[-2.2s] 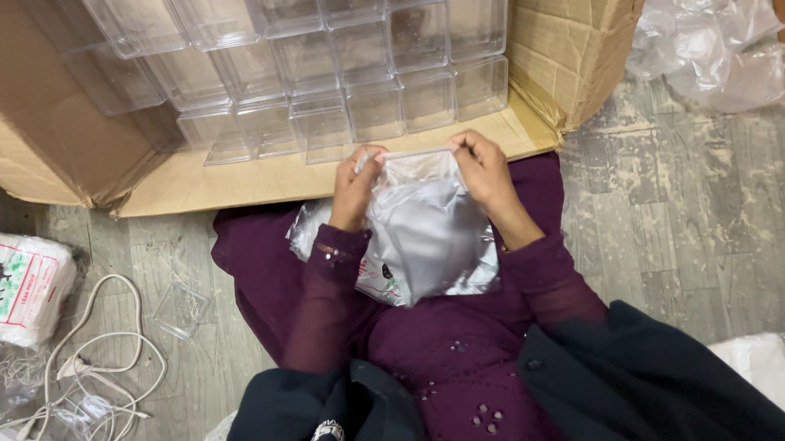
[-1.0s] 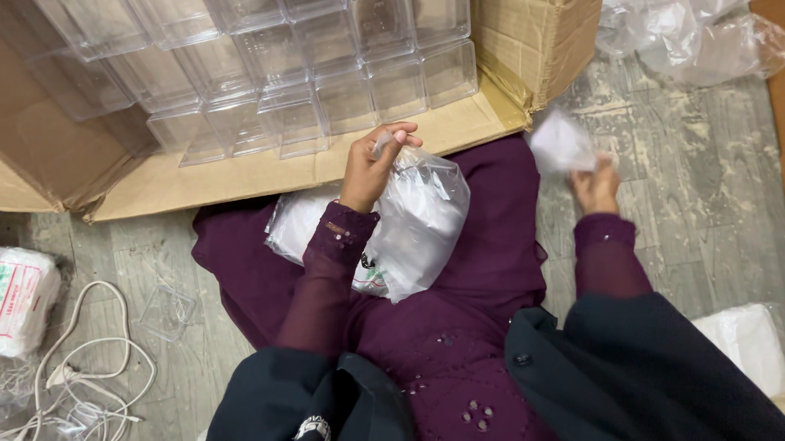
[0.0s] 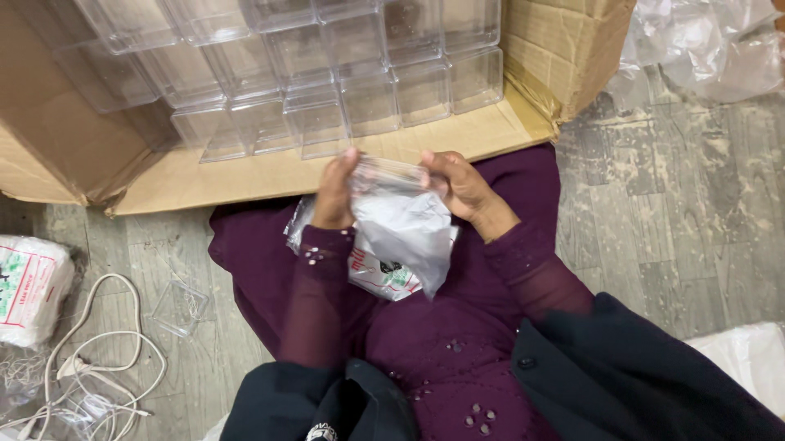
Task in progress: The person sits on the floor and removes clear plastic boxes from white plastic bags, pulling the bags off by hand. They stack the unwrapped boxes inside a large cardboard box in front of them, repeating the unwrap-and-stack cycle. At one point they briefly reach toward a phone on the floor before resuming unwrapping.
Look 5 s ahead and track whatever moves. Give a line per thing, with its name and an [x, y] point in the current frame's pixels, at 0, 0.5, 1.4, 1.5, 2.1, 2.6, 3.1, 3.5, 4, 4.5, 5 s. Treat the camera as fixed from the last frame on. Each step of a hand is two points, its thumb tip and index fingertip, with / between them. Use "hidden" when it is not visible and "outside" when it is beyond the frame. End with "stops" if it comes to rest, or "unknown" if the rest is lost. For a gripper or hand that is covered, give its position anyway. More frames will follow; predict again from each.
clear plastic box: [318, 124] [324, 130] [430, 212] [424, 244] [585, 184] [627, 111] stops
thin translucent plastic bag: [402, 220] [339, 152] [427, 205] [421, 225] [586, 181] [627, 108] stops
clear plastic box: [476, 81] [476, 81] [476, 81] [476, 81] [476, 81] [476, 81] [475, 83] [476, 83] [449, 89] [376, 118] [373, 118]
clear plastic box: [210, 132] [210, 132] [210, 132] [210, 132] [210, 132] [207, 132] [205, 130] [205, 132] [269, 128] [320, 125] [322, 124]
bunch of thin white plastic bags: [405, 235] [348, 206] hidden hidden [381, 206] [279, 186] [278, 177] [267, 181] [309, 200] [335, 192] [323, 191]
left hand: [354, 156]/[364, 165] [289, 130]/[282, 127] [377, 150]/[380, 146] [395, 140]/[399, 137] [348, 139]/[350, 132] [216, 138]/[187, 124] [209, 131]/[162, 120] [214, 132]/[169, 130] [287, 144]/[254, 122] [324, 140]/[293, 113] [288, 121]/[258, 110]
right hand: [427, 150]/[421, 170] [348, 101]/[338, 90] [437, 150]/[413, 170] [427, 196]/[402, 197] [625, 170]/[619, 172] [512, 74]/[517, 48] [464, 82]/[519, 37] [471, 91]/[517, 54] [440, 109]/[484, 72] [392, 130]/[404, 90] [430, 92]/[448, 69]

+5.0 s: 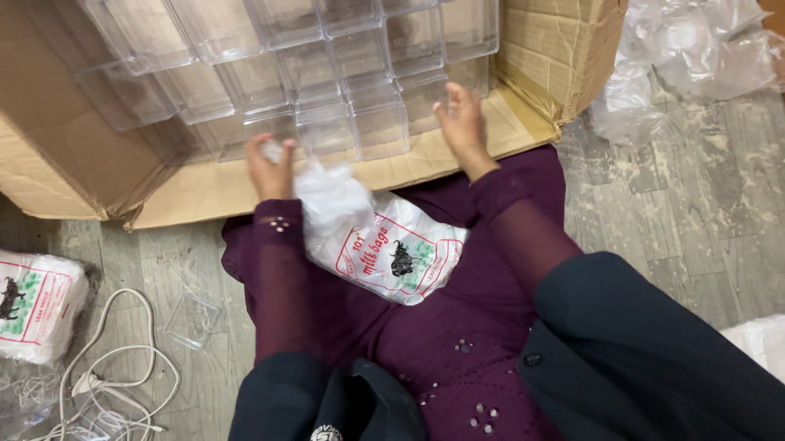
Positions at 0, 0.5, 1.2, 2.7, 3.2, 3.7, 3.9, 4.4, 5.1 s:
clear plastic box: [424, 103] [427, 105] [421, 91] [380, 132] stops
thin translucent plastic bag: hidden hidden hidden hidden hidden hidden hidden [402, 216] [393, 180]
clear plastic box: [270, 135] [273, 134] [302, 143] [321, 138] [321, 137] [321, 145] stops
bunch of thin white plastic bags: [331, 200] [306, 197] [323, 213] [339, 197] [340, 192] [347, 257] [389, 221] [402, 228] [397, 217]
left hand: [296, 133]/[267, 123] [281, 139]/[243, 123] [289, 171]/[278, 155] [330, 156]/[310, 136] [310, 135]/[258, 110] [316, 177]/[335, 170] [340, 152]/[359, 155] [370, 174]/[370, 164] [350, 140]/[341, 140]
right hand: [432, 101]/[449, 78] [428, 110]/[451, 74] [433, 107]/[445, 81] [395, 142]/[401, 111] [396, 139]/[402, 110] [442, 83]/[438, 71] [412, 122]/[397, 121] [396, 173]/[398, 170] [420, 116]/[413, 115]

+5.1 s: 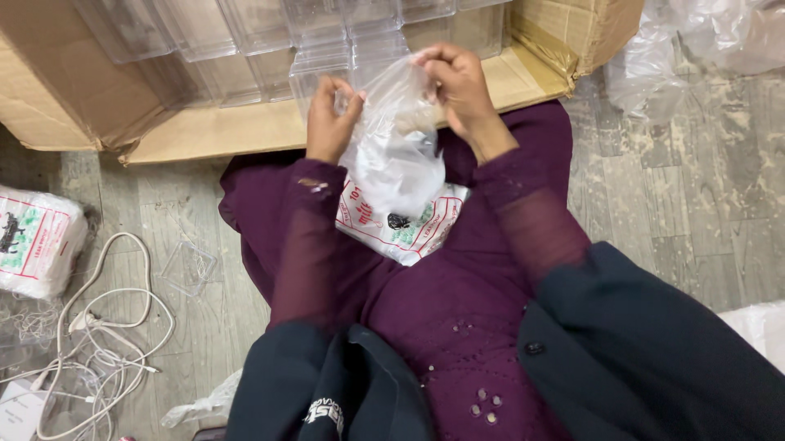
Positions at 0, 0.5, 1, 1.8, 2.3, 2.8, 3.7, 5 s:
clear plastic box: [381, 76] [410, 110] [418, 146] [679, 26] hidden hidden hidden hidden
thin translucent plastic bag: [396, 137] [409, 122] [418, 155] [679, 22] hidden hidden hidden hidden
clear plastic box: [320, 83] [320, 83] [320, 83] [320, 83] [320, 83] [320, 83] [390, 124] [613, 113]
thin translucent plastic bag: hidden hidden hidden hidden [426, 175] [393, 163] [399, 130] [612, 118]
bunch of thin white plastic bags: [399, 178] [415, 183] [426, 183] [445, 183] [429, 190] [409, 188] [377, 185] [380, 182]
left hand: [354, 92]/[345, 92] [366, 99]/[369, 87] [382, 101]/[383, 102] [406, 120]/[417, 113] [391, 118]/[407, 118] [349, 125]/[340, 138] [338, 110]/[346, 110] [344, 118]/[354, 116]
right hand: [427, 68]/[421, 66] [457, 76]/[448, 65] [457, 95]/[426, 117] [696, 18]/[705, 5] [424, 138]/[423, 127] [454, 104]/[430, 117] [417, 91]/[410, 91] [640, 136]/[622, 142]

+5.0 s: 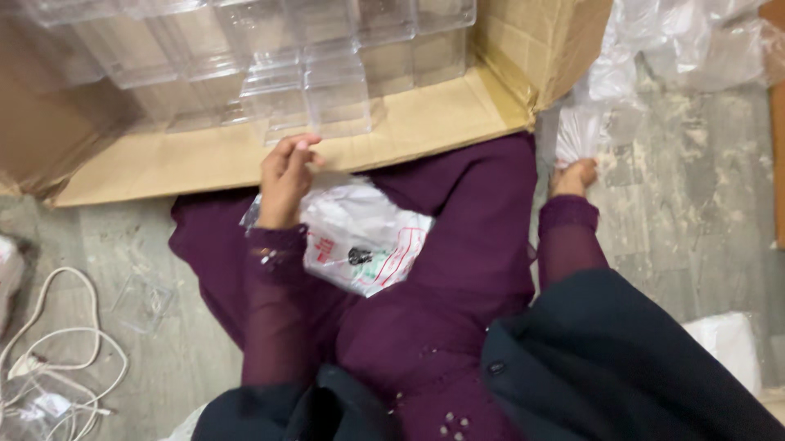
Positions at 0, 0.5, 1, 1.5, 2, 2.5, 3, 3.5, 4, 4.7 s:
clear plastic box: [339, 102] [339, 102] [339, 102] [339, 102] [339, 102] [339, 102] [347, 99] [380, 137] [384, 243] [594, 136]
thin translucent plastic bag: hidden hidden hidden [366, 206] [372, 201] [372, 195] [373, 135] [383, 92] [382, 220] [594, 136]
bunch of thin white plastic bags: [343, 208] [345, 212] [358, 203] [367, 219] [373, 213] [357, 213] [343, 213] [365, 217] stops
left hand: [303, 143]/[314, 140] [301, 138]/[313, 132] [315, 121]/[328, 112] [337, 174]/[330, 144] [346, 160]/[348, 146] [336, 146]/[351, 155] [314, 107]/[310, 90] [333, 135]/[342, 127] [358, 128]/[361, 127] [352, 134]/[361, 130]
right hand: [605, 151]/[588, 154] [668, 23]/[673, 23] [347, 213]/[342, 143] [386, 170]/[386, 162] [382, 159]/[381, 153] [381, 139]/[375, 142] [386, 70]/[372, 66] [414, 116]/[405, 107] [388, 166]/[362, 167] [660, 123]/[650, 135]

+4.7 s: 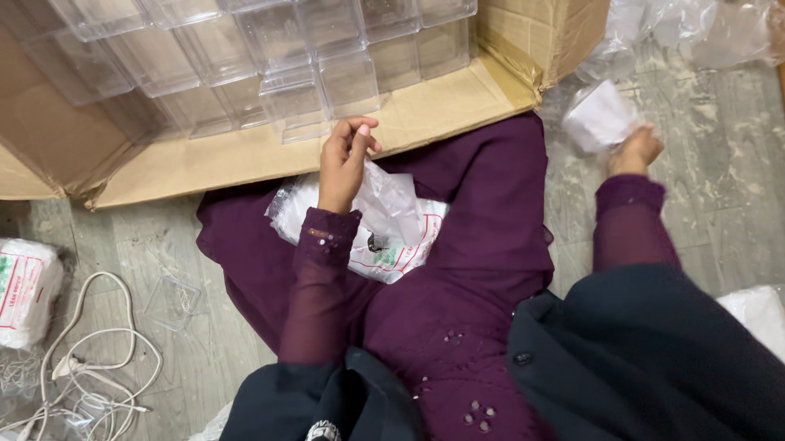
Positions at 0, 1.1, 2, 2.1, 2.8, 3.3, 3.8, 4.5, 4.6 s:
clear plastic box: [294, 107] [294, 107] [294, 107] [294, 107] [307, 107] [340, 155] [555, 131] hidden hidden
thin translucent plastic bag: hidden [378, 191] [378, 192] [367, 190] [333, 141] [333, 134] [559, 122] hidden hidden
thin translucent plastic bag: hidden hidden hidden hidden hidden hidden [384, 202] [378, 187] [384, 187]
bunch of thin white plastic bags: [386, 206] [380, 199] hidden hidden hidden [363, 207] hidden hidden hidden
left hand: [365, 127]/[373, 124] [349, 144]/[349, 143] [339, 146]/[351, 146] [313, 149]/[328, 158] [282, 117]/[277, 113] [315, 163]/[300, 137] [362, 148]/[364, 136] [356, 142]/[359, 126] [356, 135]/[362, 120]
right hand: [667, 100]/[658, 113] [371, 154]/[373, 149] [366, 117]/[362, 119] [362, 131]/[363, 143] [354, 87]/[341, 82] [381, 119]/[362, 127] [599, 105]/[573, 96] [614, 59]/[631, 43] [528, 79]/[526, 65]

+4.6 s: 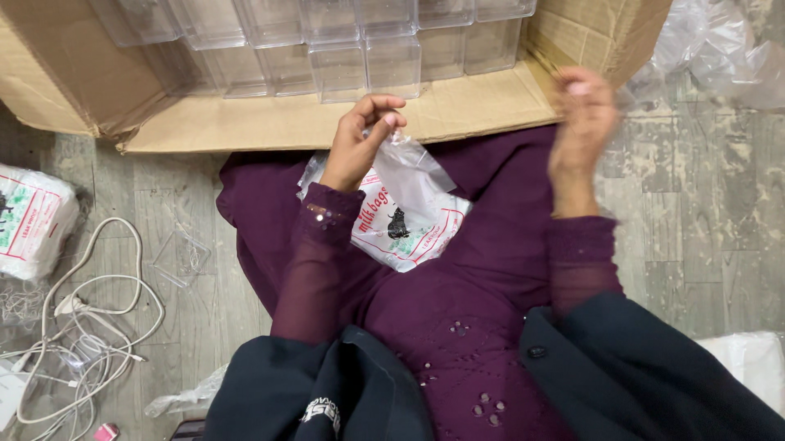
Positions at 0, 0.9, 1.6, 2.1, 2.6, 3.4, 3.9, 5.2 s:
clear plastic box: [392, 69] [392, 69] [392, 69] [398, 77] [403, 87] [438, 158] [393, 214] [620, 112]
thin translucent plastic bag: [411, 175] [409, 171] [408, 139] [409, 113] [417, 117] [440, 191] [391, 192] [618, 114]
left hand: [392, 119]/[400, 105] [382, 114]/[379, 112] [377, 91]/[373, 105] [368, 59]/[366, 48] [373, 75]/[367, 55] [398, 120]/[405, 122] [390, 90]/[389, 95] [284, 128]/[270, 125]
right hand: [573, 88]/[573, 74] [424, 127]/[422, 124] [466, 82]/[457, 89] [434, 59]/[428, 49] [444, 73]/[432, 45] [476, 118]/[471, 112] [411, 148]/[389, 150] [646, 131]/[633, 128]

